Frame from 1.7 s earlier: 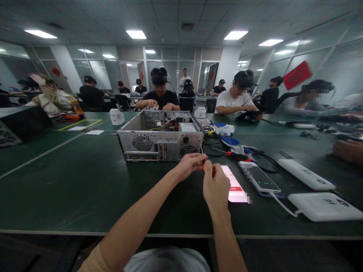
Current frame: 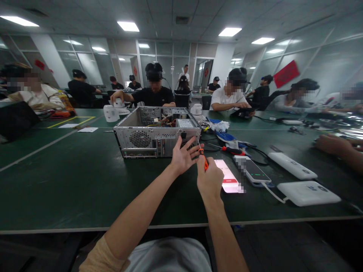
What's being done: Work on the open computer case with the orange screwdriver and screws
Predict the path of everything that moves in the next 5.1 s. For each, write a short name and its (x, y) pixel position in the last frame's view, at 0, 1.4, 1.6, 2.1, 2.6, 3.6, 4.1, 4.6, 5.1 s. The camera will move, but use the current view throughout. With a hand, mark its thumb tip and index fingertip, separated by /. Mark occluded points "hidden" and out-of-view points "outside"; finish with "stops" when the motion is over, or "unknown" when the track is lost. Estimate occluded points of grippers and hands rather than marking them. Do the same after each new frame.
left hand: (181, 135)/(196, 137) (206, 146)/(205, 150) (205, 145)/(207, 148) (205, 146)/(207, 148) (207, 147)/(206, 150) (203, 148)/(204, 148) stops
right hand: (201, 157)/(200, 164) (203, 156)/(204, 161) (203, 155)/(205, 157) (207, 153)/(206, 155) (207, 156)/(206, 151) (204, 158)/(205, 151) (208, 156)/(208, 151) (203, 161)/(200, 155) (205, 159)/(207, 155)

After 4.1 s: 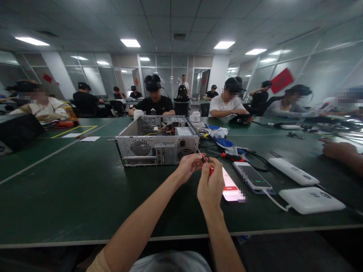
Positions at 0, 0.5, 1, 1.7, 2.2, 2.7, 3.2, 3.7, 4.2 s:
right hand: (206, 164)/(206, 158) (202, 169)/(199, 163) (203, 167)/(206, 163) (200, 168)/(207, 159) (199, 167)/(208, 165) (202, 170)/(203, 165) (205, 172)/(198, 168) (201, 167)/(205, 157) (203, 168)/(204, 159)

